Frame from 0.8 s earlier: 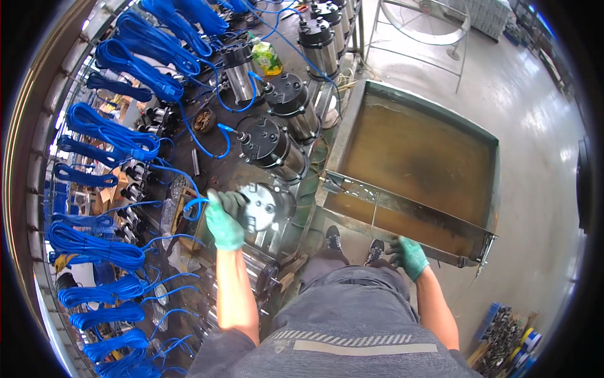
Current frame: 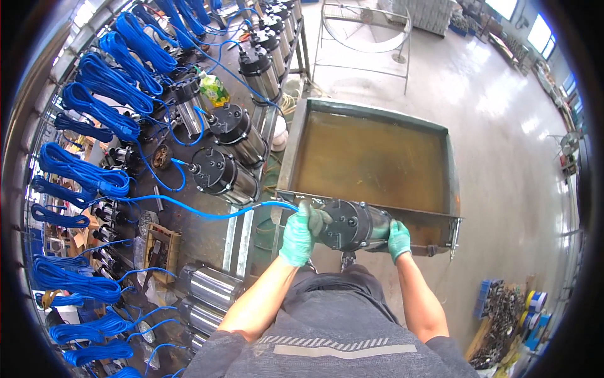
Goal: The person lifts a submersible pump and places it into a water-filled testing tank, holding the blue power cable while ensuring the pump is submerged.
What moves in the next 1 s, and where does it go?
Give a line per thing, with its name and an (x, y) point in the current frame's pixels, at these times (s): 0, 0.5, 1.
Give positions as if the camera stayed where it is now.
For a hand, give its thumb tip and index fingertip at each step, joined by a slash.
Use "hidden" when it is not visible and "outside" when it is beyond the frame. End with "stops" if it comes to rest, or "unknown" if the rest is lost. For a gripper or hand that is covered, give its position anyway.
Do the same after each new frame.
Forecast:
steel submersible pump with black cap: (355, 227) (367, 216) (375, 212)
left hand: (298, 200)/(309, 228) (284, 226)/(284, 218) (118, 175)/(97, 180)
right hand: (392, 219)/(389, 222) (396, 211)/(385, 214) (396, 206)/(386, 209)

